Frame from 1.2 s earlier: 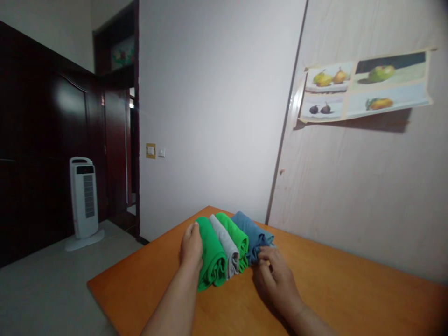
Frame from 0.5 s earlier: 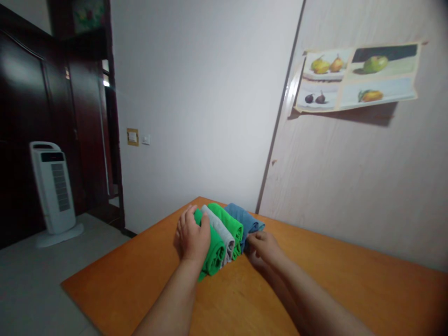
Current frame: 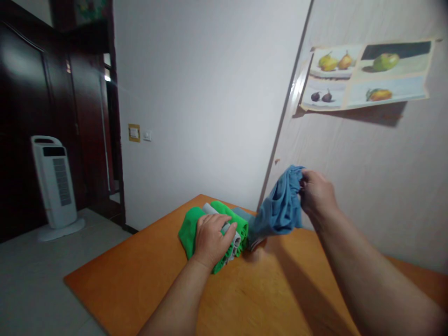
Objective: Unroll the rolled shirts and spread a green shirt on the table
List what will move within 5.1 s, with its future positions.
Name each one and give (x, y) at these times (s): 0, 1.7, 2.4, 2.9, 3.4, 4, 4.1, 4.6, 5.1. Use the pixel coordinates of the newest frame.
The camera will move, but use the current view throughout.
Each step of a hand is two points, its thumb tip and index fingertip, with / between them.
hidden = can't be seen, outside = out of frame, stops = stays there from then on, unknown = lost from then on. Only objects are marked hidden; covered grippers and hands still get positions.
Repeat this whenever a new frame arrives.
blue shirt: (279, 207) hidden (294, 267) (304, 223) (293, 219) (270, 267) stops
gray and white striped shirt: hidden (256, 240) (261, 232) (266, 180) (260, 211) (251, 216) stops
bright lime green shirt: (233, 221) (233, 221) (233, 221) (233, 221) (233, 221) (228, 219) (237, 222) (250, 215) (291, 186)
left hand: (234, 225)/(234, 222) (233, 225)/(233, 229) (234, 226)/(234, 230) (234, 225)/(234, 229) (231, 223)/(232, 229) (229, 221)/(230, 229) (229, 221)/(230, 229) (229, 221)/(229, 229) (225, 220)/(228, 228)

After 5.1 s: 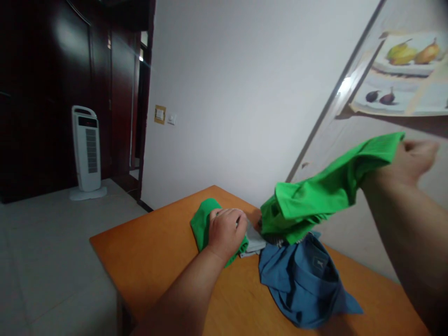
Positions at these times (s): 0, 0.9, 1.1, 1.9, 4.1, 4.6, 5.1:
blue shirt: (301, 280) (301, 280) (301, 280) (301, 280) (301, 280) (282, 294) (247, 250)
bright lime green shirt: (322, 194) (336, 311) (336, 311) (336, 311) (336, 311) (327, 315) (234, 253)
light gray shirt: (253, 239) (246, 233) (254, 225) (314, 238) (312, 266) (281, 274) (295, 263)
green shirt with white print: (209, 228) (209, 228) (209, 228) (209, 228) (309, 202) (304, 252) (234, 210)
left hand: (242, 217)/(244, 225) (239, 210)/(237, 223) (239, 210)/(237, 222) (236, 208)/(236, 220) (213, 200)/(216, 204) (259, 230)/(251, 221) (216, 206)/(207, 200)
right hand: (377, 151)/(351, 157) (255, 244)/(254, 244) (274, 202)/(269, 209) (318, 185)/(319, 190) (390, 159)/(375, 163) (316, 244)/(303, 248) (259, 214)/(248, 214)

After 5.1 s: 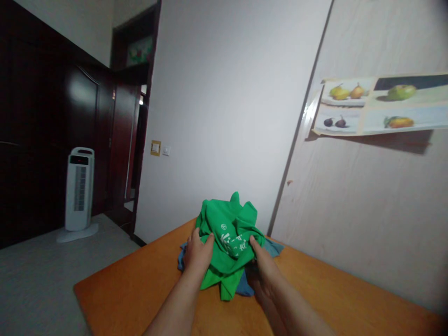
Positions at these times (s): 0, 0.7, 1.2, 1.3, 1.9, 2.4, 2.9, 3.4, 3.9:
blue shirt: (242, 278) (189, 257) stops
bright lime green shirt: (228, 284) (198, 271) stops
light gray shirt: (256, 269) (233, 233) stops
green shirt with white print: (228, 235) (232, 238) (232, 238) (236, 238) (238, 206) (263, 218) (285, 321) (301, 333) (286, 325)
left hand: (211, 233)/(201, 227) (243, 264)/(234, 234) (239, 252)/(233, 233) (255, 262)/(245, 239) (238, 179)/(236, 185) (282, 156)/(278, 163) (269, 240)/(257, 244) (323, 291)/(311, 291) (275, 288)/(264, 288)
right hand: (252, 237)/(243, 238) (333, 327)/outside (329, 324)/outside (328, 323)/outside (326, 320)/outside (331, 315)/(329, 333) (346, 307)/(332, 300) (339, 309)/(334, 300) (339, 314)/(339, 298)

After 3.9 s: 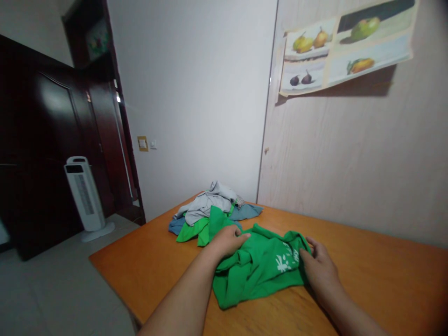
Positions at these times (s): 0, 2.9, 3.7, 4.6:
light gray shirt: (208, 202) (208, 202) (207, 199) (197, 190)
green shirt with white print: (258, 261) (282, 280) (281, 269) (281, 269)
left hand: (249, 238)/(241, 240) (267, 252)/(266, 248) (234, 205)/(225, 192) (190, 161)/(187, 168)
right hand: (300, 247)/(305, 238) (289, 247)/(289, 238) (279, 252)/(280, 252) (279, 252)/(279, 249)

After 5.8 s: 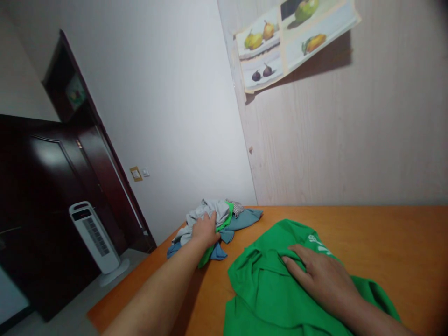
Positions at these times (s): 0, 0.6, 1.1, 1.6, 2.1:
bright lime green shirt: (208, 249) (206, 246) (178, 253) stops
green shirt with white print: (288, 283) (288, 283) (290, 293) (290, 276) (276, 289)
left hand: (218, 236)/(215, 212) (214, 231)/(213, 213) (258, 260)/(256, 248) (205, 213)/(206, 215) (222, 230)/(217, 222)
right hand: (286, 259)/(287, 254) (286, 259)/(288, 257) (312, 231)/(306, 237) (372, 225)/(365, 223) (308, 257)/(309, 236)

